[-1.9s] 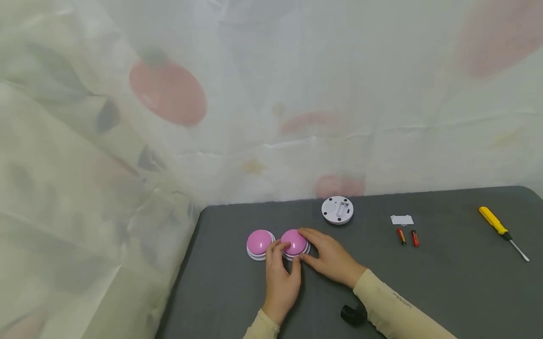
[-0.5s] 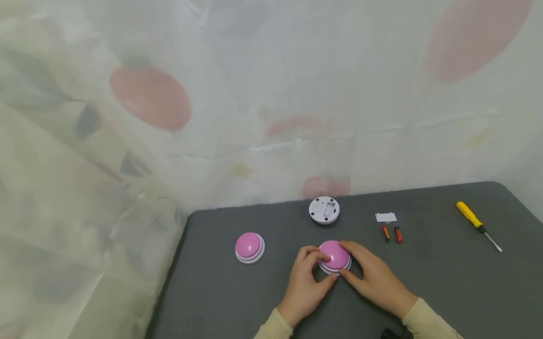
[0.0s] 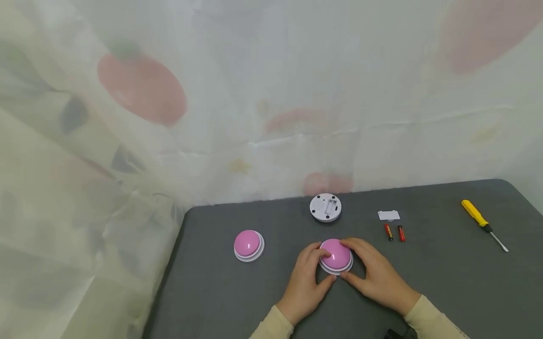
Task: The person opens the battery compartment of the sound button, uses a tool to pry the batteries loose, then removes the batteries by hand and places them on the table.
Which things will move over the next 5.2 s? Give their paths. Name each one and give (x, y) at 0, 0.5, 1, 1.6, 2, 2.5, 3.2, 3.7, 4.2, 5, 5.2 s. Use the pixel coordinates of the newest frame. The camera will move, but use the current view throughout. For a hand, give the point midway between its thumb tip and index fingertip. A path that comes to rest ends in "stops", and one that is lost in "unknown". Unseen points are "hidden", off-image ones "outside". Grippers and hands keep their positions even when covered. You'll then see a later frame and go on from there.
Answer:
white battery cover: hidden hidden hidden (331, 260) (328, 252) (340, 257) (341, 266) hidden hidden hidden hidden
left hand: (328, 268) (328, 265) (322, 258) (317, 258) (317, 253) (322, 261) (328, 266) stops
right hand: (336, 259) (336, 258) (337, 252) (342, 250) (343, 248) (343, 249) (336, 256) (333, 264) (335, 269) stops

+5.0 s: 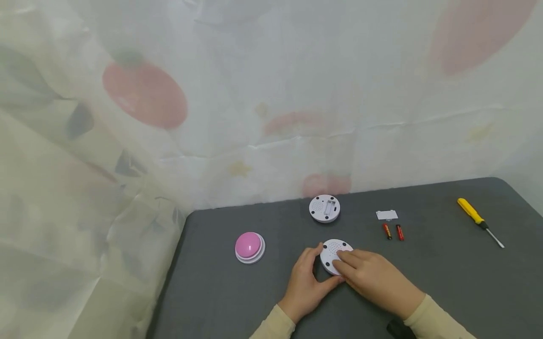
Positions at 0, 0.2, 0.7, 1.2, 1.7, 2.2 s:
right hand: (331, 270) (333, 271) (333, 271) (335, 270) (340, 261) unknown

